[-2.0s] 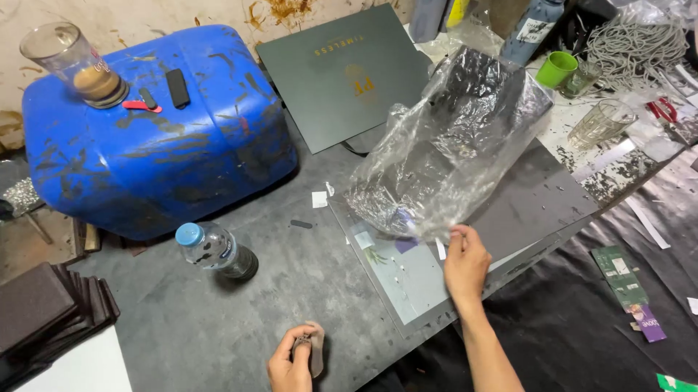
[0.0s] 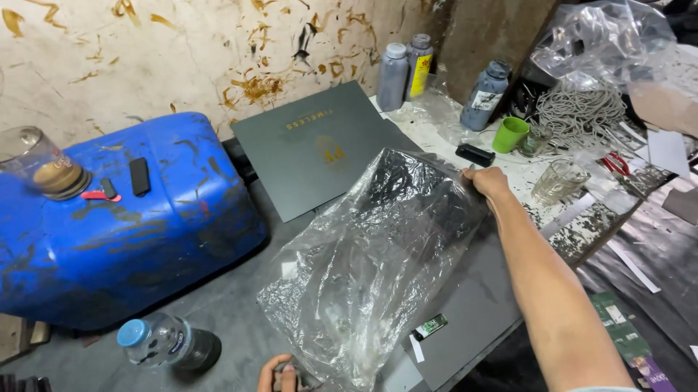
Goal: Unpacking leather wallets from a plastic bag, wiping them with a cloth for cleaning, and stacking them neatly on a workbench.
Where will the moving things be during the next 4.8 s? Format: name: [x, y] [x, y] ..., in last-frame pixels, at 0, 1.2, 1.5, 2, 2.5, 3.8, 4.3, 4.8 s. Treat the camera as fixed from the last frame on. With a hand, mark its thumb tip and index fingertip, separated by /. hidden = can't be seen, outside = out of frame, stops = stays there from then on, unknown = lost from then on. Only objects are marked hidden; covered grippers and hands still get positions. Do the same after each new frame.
clear plastic bag: [376, 261] [397, 230] [395, 231] [399, 221] [403, 226] [403, 229] [408, 219] [406, 217]
beige wiping cloth: hidden [322, 371] [338, 308] [308, 320] [276, 333] [268, 326] hidden hidden
black leather wallet: hidden hidden hidden [387, 270] [310, 326] [322, 341] stops
right hand: [463, 169]/[476, 178] [473, 158]/[481, 165] [463, 183]/[484, 171] [441, 235]/[441, 233] [480, 221]/[480, 217] [468, 230]/[465, 230] [475, 224]/[473, 221] [467, 235]/[456, 218]

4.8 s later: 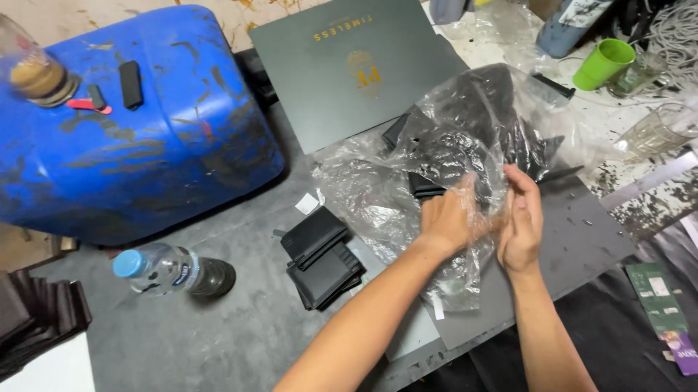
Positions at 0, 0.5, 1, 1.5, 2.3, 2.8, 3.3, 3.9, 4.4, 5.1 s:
clear plastic bag: [447, 163] [452, 163] [452, 163] [455, 164] [439, 171] [459, 159] [455, 147] [457, 155] [458, 153] [461, 149]
bunch of black wallets: hidden hidden hidden hidden [345, 263] [345, 279] stops
bunch of black wallets: hidden hidden hidden hidden [407, 186] [410, 178] [399, 130] [405, 152] [327, 214] [360, 229]
left hand: [500, 219]/[478, 191] [484, 205]/[470, 209] [485, 204]/[467, 184] [483, 205]/[462, 199] [322, 265]/[300, 238] [375, 171]/[369, 150] [370, 120]/[363, 125] [352, 131]/[348, 135] [351, 142]/[355, 136] [345, 156]/[347, 146]
right hand: [522, 194]/[511, 171] [508, 198]/[511, 198] [534, 197]/[532, 196] [519, 200]/[518, 199] [450, 230]/[442, 216] [411, 204]/[419, 159] [397, 165]/[412, 116] [405, 175]/[402, 150] [319, 260]/[314, 198] [396, 140]/[400, 119]

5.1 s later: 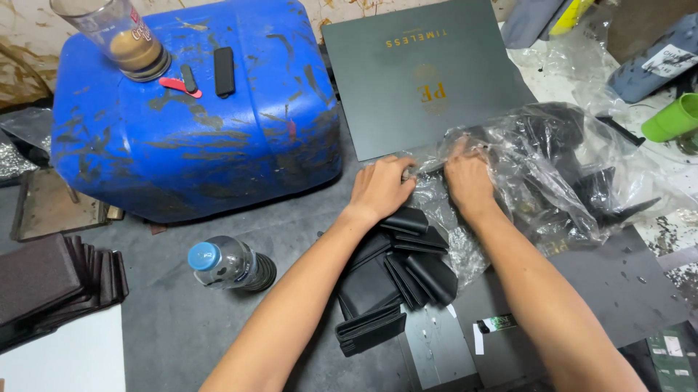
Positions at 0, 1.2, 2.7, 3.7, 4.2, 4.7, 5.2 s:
clear plastic bag: [523, 185] [467, 199] stops
beige wiping cloth: hidden [280, 384] outside outside outside outside outside
black bifold wallet: hidden [371, 276] [220, 384] outside outside outside outside
left hand: [412, 177]/[413, 166] [285, 378]/[294, 356] outside outside outside outside outside
right hand: [458, 164]/[465, 143] [415, 325]/[431, 277] outside outside outside outside outside

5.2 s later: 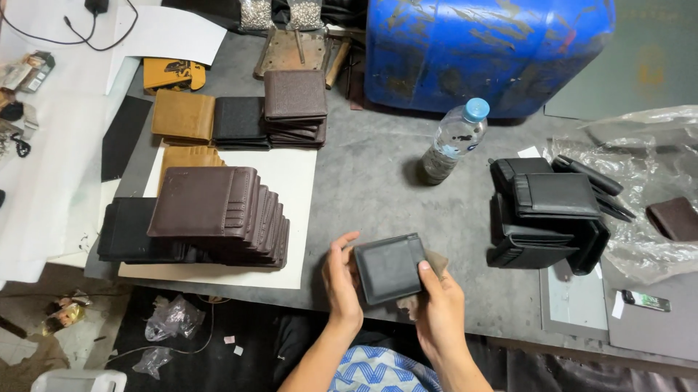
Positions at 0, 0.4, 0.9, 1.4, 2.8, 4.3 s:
beige wiping cloth: [428, 278] [377, 263] [381, 236] [426, 256] [413, 299] [392, 266]
black bifold wallet: [389, 269] [386, 253] [364, 280] [375, 264] [376, 257] [357, 253]
black card holder: hidden hidden hidden hidden [400, 278] [444, 263]
left hand: [338, 248]/[361, 237] [361, 248]/[378, 226] [332, 251]/[388, 230] [335, 245]/[374, 223] [345, 238]/[362, 213] [329, 231]/[352, 211]
right hand: [421, 264]/[412, 252] [377, 301]/[386, 258] [365, 289]/[371, 233] [441, 263]/[425, 253] [408, 278]/[412, 302] [393, 299]/[384, 272]

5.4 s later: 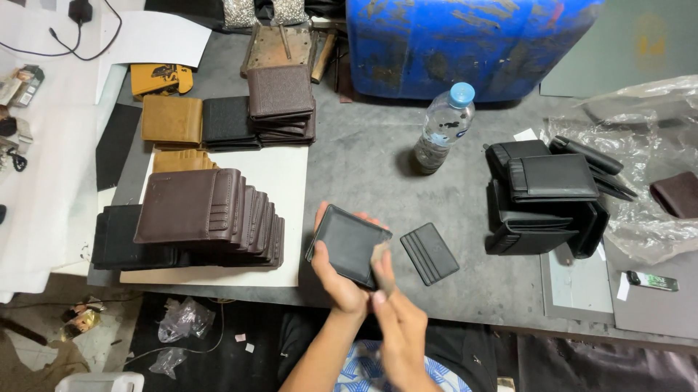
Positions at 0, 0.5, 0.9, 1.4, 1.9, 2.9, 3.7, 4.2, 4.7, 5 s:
beige wiping cloth: [381, 265] [418, 263] [372, 259] [370, 277] [394, 265] [434, 245] [388, 239] [375, 233] [388, 227] [373, 273]
black bifold wallet: [349, 246] [379, 246] [364, 257] [353, 257] [378, 246] [364, 242] [383, 269] [371, 273] [365, 282] [360, 270]
left hand: [316, 242]/[328, 206] [364, 250]/[345, 212] [346, 229]/[381, 213] [319, 231]/[355, 215] [349, 234]/[359, 211] [307, 230]/[344, 203] [352, 230]/[400, 222] [338, 225]/[389, 226] [354, 232]/[378, 223] [335, 221]/[354, 208]
right hand: [386, 293]/[381, 296] [403, 256]/[389, 241] [359, 313]/[369, 257] [376, 301]/[365, 291] [388, 287]/[388, 250] [425, 268]/[424, 243] [370, 291]/[366, 248] [359, 296]/[352, 245] [404, 269]/[390, 240] [399, 312]/[378, 281]

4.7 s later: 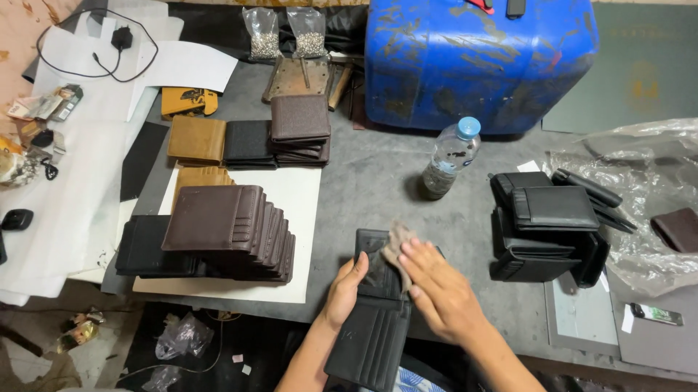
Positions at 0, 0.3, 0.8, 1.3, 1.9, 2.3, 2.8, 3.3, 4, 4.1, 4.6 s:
beige wiping cloth: [398, 250] [383, 295] [381, 301] [396, 300] [398, 281] [359, 299] [388, 307] [412, 313] [375, 271] [380, 259] [470, 306]
black bifold wallet: [373, 305] [368, 293] [361, 279] [374, 255] [383, 259] [397, 276] [364, 281] [370, 282] [356, 287] [360, 284] [345, 239]
left hand: [364, 254]/[387, 247] [347, 243]/[364, 232] [335, 235]/[350, 230] [350, 243]/[378, 242] [347, 246]/[405, 252] [354, 254]/[395, 238] [330, 258]/[348, 259] [344, 273]/[357, 241] [345, 261]/[380, 251] [350, 262]/[386, 255] [367, 248]/[342, 218]
right hand: [412, 292]/[400, 263] [408, 334]/[387, 302] [396, 337]/[384, 314] [403, 322]/[403, 321] [385, 322]/[387, 290] [369, 330]/[356, 291] [385, 321]/[376, 300] [431, 290]/[407, 279] [351, 324]/[358, 272] [351, 311]/[362, 263] [442, 302]/[453, 289]

